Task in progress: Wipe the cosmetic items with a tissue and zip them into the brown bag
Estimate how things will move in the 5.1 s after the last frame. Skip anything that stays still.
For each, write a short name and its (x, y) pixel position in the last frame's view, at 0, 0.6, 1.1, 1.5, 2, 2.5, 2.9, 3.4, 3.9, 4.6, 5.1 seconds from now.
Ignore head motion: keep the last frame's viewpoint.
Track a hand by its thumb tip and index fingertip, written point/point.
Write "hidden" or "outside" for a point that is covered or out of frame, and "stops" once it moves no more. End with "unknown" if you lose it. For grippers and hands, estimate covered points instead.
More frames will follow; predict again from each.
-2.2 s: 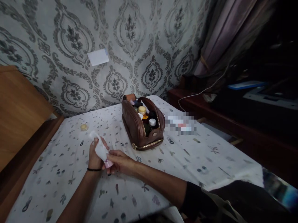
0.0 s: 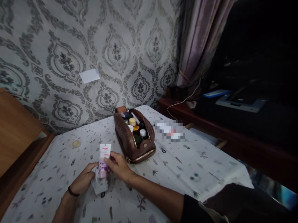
white tissue: (100, 183) (97, 173) (94, 170) (94, 171) (97, 168) (89, 163) (92, 165) (98, 166) (80, 159) (90, 165) (91, 167)
pink and white cosmetic tube: (104, 160) (106, 159) (105, 159) (105, 159) (104, 162) (105, 155) (101, 171) (104, 175) (95, 180) (139, 131) (138, 128)
left hand: (96, 175)/(100, 166) (101, 171)/(106, 157) (101, 162)/(101, 161) (101, 167)/(102, 152) (103, 164)/(100, 147) (92, 156)/(92, 156) (95, 158)/(96, 152) (104, 159)/(102, 147) (84, 153)/(86, 159) (90, 152)/(89, 158) (91, 152)/(92, 157)
right hand: (101, 159)/(103, 161) (103, 157)/(104, 159) (103, 156)/(104, 158) (105, 154)/(108, 151) (104, 153)/(109, 166) (102, 157)/(103, 153) (96, 171)/(103, 161) (98, 169)/(100, 167) (95, 180)/(92, 178) (138, 130)/(138, 125) (137, 128)/(139, 122)

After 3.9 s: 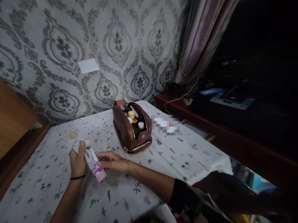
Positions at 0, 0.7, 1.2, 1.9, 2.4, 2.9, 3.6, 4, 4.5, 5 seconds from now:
white tissue: (80, 147) (90, 153) (91, 155) (95, 155) (95, 156) (97, 155) (71, 133) (87, 141) (104, 150) (94, 151)
pink and white cosmetic tube: (95, 166) (138, 123) (137, 120) (135, 126) stops
small clear jar with yellow lid: (73, 134) (73, 134) (73, 134) (73, 134) (73, 134) (73, 134) hidden hidden hidden (102, 153)
left hand: (84, 141)/(86, 148) (90, 141)/(89, 147) (91, 141)/(91, 146) (95, 142)/(95, 147) (95, 143)/(95, 148) (97, 143)/(97, 148) (76, 132)/(75, 131) (89, 133)/(88, 133) (105, 144)/(104, 145) (98, 142)/(96, 144)
right hand: (96, 165)/(92, 164) (138, 121)/(138, 117) (136, 120)/(138, 114) (136, 122)/(134, 118) (139, 137)/(135, 126) (139, 135)/(135, 127) (107, 161)/(103, 163) (105, 149)/(103, 149) (109, 149)/(107, 152) (103, 153)/(101, 151)

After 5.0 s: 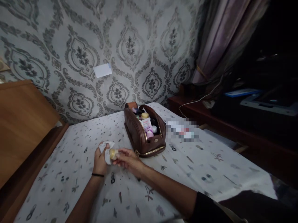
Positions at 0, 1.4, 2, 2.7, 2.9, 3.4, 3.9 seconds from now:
white tissue: (107, 152) (115, 145) (123, 121) (142, 114) (143, 115) (142, 117) (141, 117)
small clear jar with yellow lid: (114, 154) (126, 149) (146, 115) (145, 102) (146, 101) (139, 105) (137, 107)
left hand: (111, 143)/(109, 145) (122, 140)/(123, 141) (128, 115)/(129, 117) (138, 114)/(145, 110) (138, 115)/(145, 112) (137, 116)/(146, 115) (136, 117)/(144, 117)
right hand: (116, 155)/(114, 153) (120, 157)/(115, 148) (145, 114)/(142, 112) (142, 104)/(144, 101) (143, 102)/(143, 100) (138, 108)/(138, 104) (137, 108)/(136, 106)

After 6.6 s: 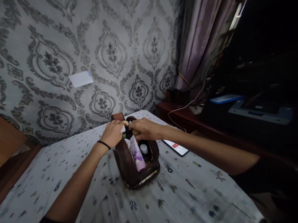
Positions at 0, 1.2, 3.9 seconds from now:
white tissue: (123, 129) (140, 177) hidden
left hand: (119, 131)/(126, 126) (134, 169)/(145, 165) (108, 114)/(112, 119)
right hand: (136, 138)/(130, 132) (137, 138)/(130, 133) (122, 104)/(122, 111)

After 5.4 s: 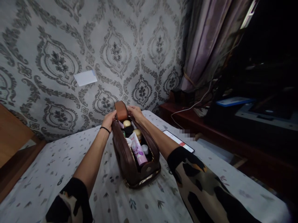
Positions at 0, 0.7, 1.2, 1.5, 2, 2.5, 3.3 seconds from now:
right hand: (125, 106)/(126, 108) (127, 110)/(125, 110) (129, 128)/(128, 125) (137, 135)/(131, 128) (143, 140)/(136, 134) (145, 143)/(138, 137) (138, 165)/(142, 136)

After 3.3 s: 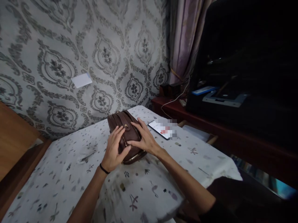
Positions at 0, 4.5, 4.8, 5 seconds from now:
left hand: (127, 143)/(124, 128) (119, 104)/(118, 105) (121, 104)/(120, 104) (121, 103)/(120, 103)
right hand: (128, 143)/(131, 123) (133, 140)/(133, 128) stops

